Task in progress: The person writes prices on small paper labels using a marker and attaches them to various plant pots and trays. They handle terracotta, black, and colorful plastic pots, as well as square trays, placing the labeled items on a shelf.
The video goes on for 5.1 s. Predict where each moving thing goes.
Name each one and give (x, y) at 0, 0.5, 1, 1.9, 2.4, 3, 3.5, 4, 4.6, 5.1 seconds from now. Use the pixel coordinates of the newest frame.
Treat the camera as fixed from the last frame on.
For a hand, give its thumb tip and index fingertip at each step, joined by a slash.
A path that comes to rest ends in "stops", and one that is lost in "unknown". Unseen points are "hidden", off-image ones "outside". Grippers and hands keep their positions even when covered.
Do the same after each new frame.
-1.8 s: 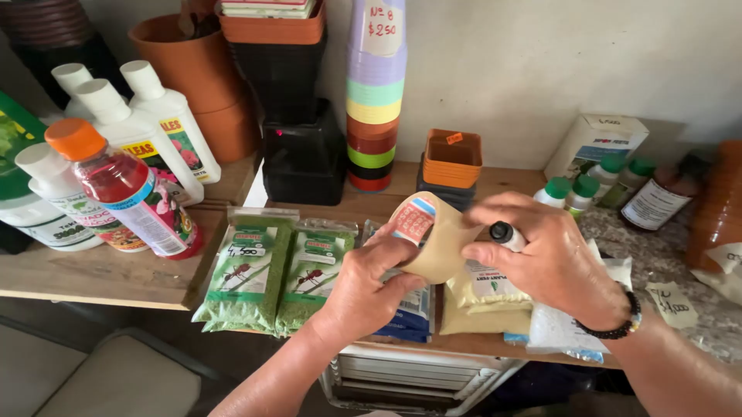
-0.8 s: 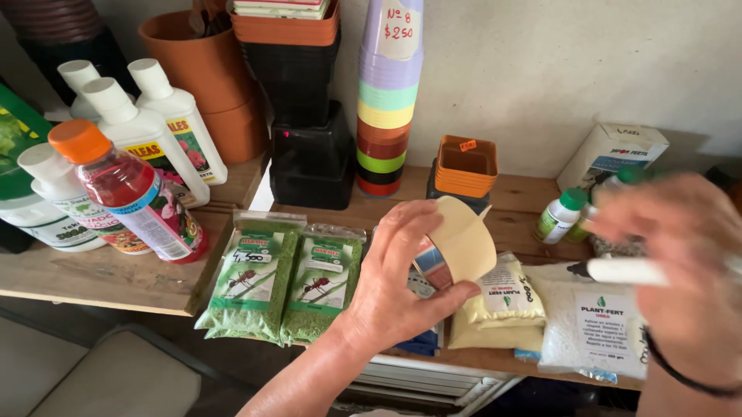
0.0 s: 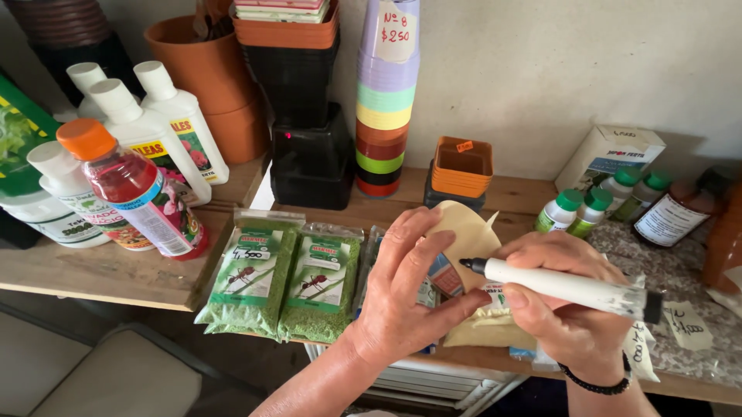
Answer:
roll of beige masking tape: (457, 248) (458, 259) (456, 263) (447, 260) (443, 253) (440, 248) (403, 256) (401, 276) (406, 274) (423, 245)
white marker with black cap: (562, 286) (568, 289) (570, 289) (573, 273) (546, 271) (557, 265) (600, 237) (490, 235) hidden hidden
left hand: (490, 296)/(449, 238) (489, 301)/(448, 246) (485, 303)/(445, 248) (477, 301)/(440, 246) (476, 296)/(441, 243) (472, 292)/(435, 239) (419, 293)/(387, 219) (411, 305)/(375, 270) (414, 299)/(395, 284) (424, 264)/(416, 251)
right hand: (507, 284)/(508, 263) (512, 285)/(517, 265) (514, 289)/(520, 268) (525, 270)/(532, 257) (503, 274)/(504, 251) (510, 266)/(513, 250) (555, 238)/(557, 213) (509, 229)/(514, 236) (439, 264)/(433, 256) (468, 236)/(482, 246)

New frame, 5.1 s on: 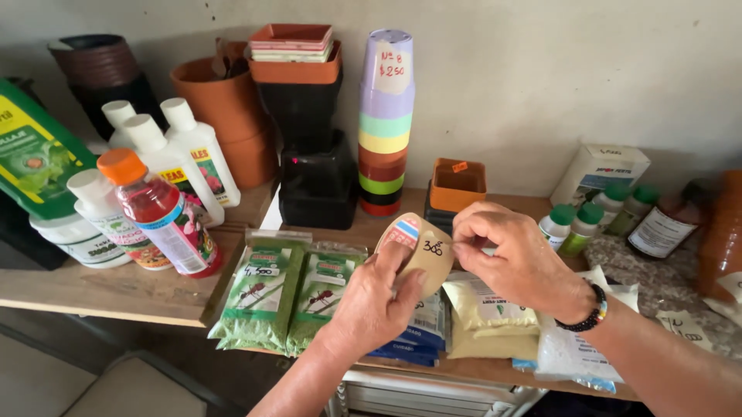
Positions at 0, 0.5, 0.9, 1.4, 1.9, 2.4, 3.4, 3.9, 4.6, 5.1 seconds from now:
roll of beige masking tape: (415, 254) (407, 245) (401, 245) (434, 285) (395, 270) (389, 274) (387, 287) stops
stack of small orange square pots: (458, 185) (458, 185) (458, 185) (458, 185) (458, 185) (458, 185) (472, 166) (443, 178) (443, 200) (457, 212)
tape label marked $300: hidden (452, 249) (457, 256) (460, 283) (588, 225) (484, 145) (535, 120) (539, 140) (535, 209) (497, 221)
left hand: (419, 274)/(412, 263) (424, 257)/(426, 232) (442, 265)/(442, 251) (450, 272)/(447, 279) (407, 279)/(424, 284) (435, 339)/(444, 258) (464, 236)/(421, 149) (469, 223)/(429, 140) (451, 220)/(450, 168) (462, 226)/(456, 185)
right hand: (459, 248)/(471, 256) (474, 255)/(482, 254) (449, 266)/(452, 252) (465, 276)/(470, 289) (595, 225)/(594, 203) (486, 219)/(489, 144) (512, 190)/(520, 122) (538, 200)/(556, 134) (536, 219)/(519, 185) (518, 217)/(453, 125)

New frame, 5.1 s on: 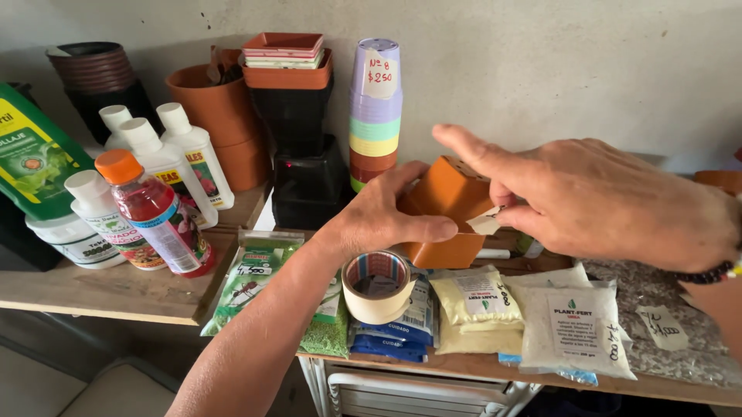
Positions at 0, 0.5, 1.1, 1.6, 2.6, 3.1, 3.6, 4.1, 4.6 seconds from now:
stack of small orange square pots: (448, 214) (441, 215) (442, 219) (444, 209) (503, 145) (444, 174) (427, 191) hidden hidden
stack of small black square pots: hidden hidden hidden hidden (444, 216) (401, 169) (370, 175) (391, 176) (448, 184)
tape label marked $300: (485, 221) (469, 201) (459, 197) (471, 210) (499, 141) (458, 166) (429, 185) hidden hidden
left hand: (450, 226)/(445, 188) (457, 227)/(435, 203) (429, 225)/(444, 192) (454, 226)/(441, 187) (444, 208)/(411, 198) (380, 170)/(379, 152) (339, 181)/(348, 165) (364, 177)/(372, 165) (427, 169)/(418, 170)
right hand: (505, 217)/(441, 129) (476, 201)/(437, 115) (502, 188)/(509, 183) (486, 204)/(476, 160) (488, 164)/(517, 132) (434, 183)/(452, 162) (422, 199)/(437, 176) (445, 166)/(438, 173) (488, 174)/(457, 185)

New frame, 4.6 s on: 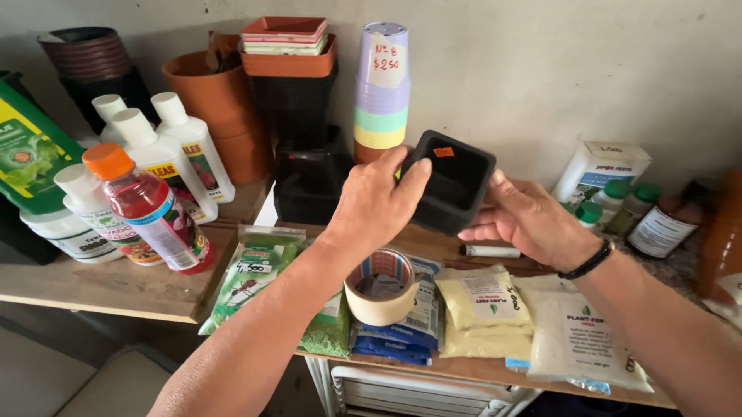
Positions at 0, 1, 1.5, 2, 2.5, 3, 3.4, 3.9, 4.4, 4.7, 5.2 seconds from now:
roll of beige masking tape: (380, 287) (380, 287) (380, 287) (380, 287) (380, 287) (385, 292) (389, 270) (373, 246) (396, 241) (415, 251) (423, 262)
white marker with black cap: (493, 250) (493, 250) (493, 250) (493, 250) (493, 250) (493, 250) (482, 256) (478, 203) (535, 268) (503, 326) (524, 330)
stack of small black square pots: (448, 182) (468, 206) (457, 211) (469, 187) (492, 182) (469, 209) (459, 208) stops
left hand: (425, 167)/(416, 167) (439, 192)/(429, 170) (424, 190)/(427, 171) (415, 184)/(437, 184) (431, 204)/(429, 192) (410, 327)/(397, 280) (381, 297)/(364, 300) (386, 282)/(386, 240) (416, 282)/(419, 250) (447, 295)/(447, 260) (451, 308)/(450, 272)
right hand: (492, 172)/(458, 182) (499, 163)/(480, 199) (493, 169)/(474, 169) (454, 234)/(472, 166) (462, 215)/(479, 149) (475, 215)/(501, 183) (509, 249)/(495, 258) (484, 230)/(487, 219) (544, 274)/(532, 251) (485, 320)/(491, 303) (484, 320)/(490, 295)

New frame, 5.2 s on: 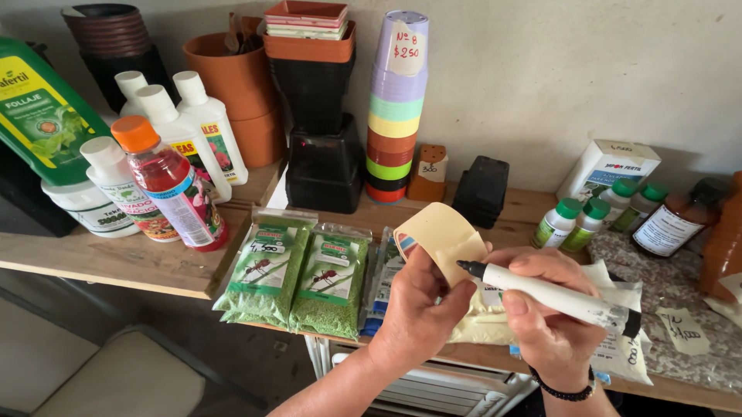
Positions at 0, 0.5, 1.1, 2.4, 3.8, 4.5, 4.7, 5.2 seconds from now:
roll of beige masking tape: (441, 243) (440, 245) (437, 251) (436, 246) (415, 230) (451, 226) stops
white marker with black cap: (551, 298) (545, 305) (560, 340) (580, 294) (497, 200) (694, 297) (696, 274) (696, 274)
left hand: (471, 284)/(472, 250) (475, 286)/(466, 272) (474, 293)/(471, 263) (467, 288)/(468, 264) (428, 266)/(432, 237) (454, 264)/(459, 240) (458, 265)/(464, 234) (458, 259)/(462, 244)
right hand: (508, 292)/(513, 270) (502, 293)/(506, 273) (506, 303)/(508, 282) (516, 279)/(518, 261) (523, 229)/(535, 233) (690, 300)/(694, 313) (656, 255)/(658, 252) (469, 223)/(464, 211)

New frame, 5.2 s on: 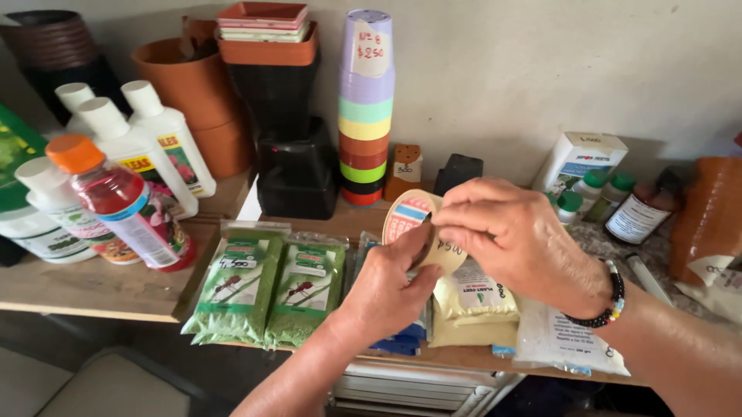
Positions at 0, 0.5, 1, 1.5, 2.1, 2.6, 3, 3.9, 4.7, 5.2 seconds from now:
roll of beige masking tape: (422, 233) (425, 207) (417, 211) (422, 214) (390, 190) (383, 259) (384, 273) stops
stack of small black square pots: (459, 173) (459, 173) (459, 173) (459, 173) (459, 173) (459, 173) (459, 173) (459, 173) (462, 186) (469, 191)
tape label marked $500: (452, 249) (444, 212) (453, 209) (451, 218) (459, 213) (513, 161) (490, 174) (479, 214) (545, 138) (565, 167)
left hand: (431, 267)/(435, 251) (433, 229)/(436, 177) (430, 200)/(437, 192) (432, 207)/(432, 211) (388, 182)/(394, 183) (396, 286)/(452, 246) (477, 200)/(457, 147) (457, 194)/(490, 141) (454, 205)/(448, 143) (458, 224)/(461, 169)
right hand: (438, 231)/(433, 218) (447, 188)/(450, 193) (469, 190)/(469, 194) (435, 216)/(442, 184) (476, 199)/(474, 210) (538, 176)/(520, 141) (518, 212)/(491, 159) (494, 200)/(497, 191) (565, 166)/(570, 148) (585, 181)/(588, 176)

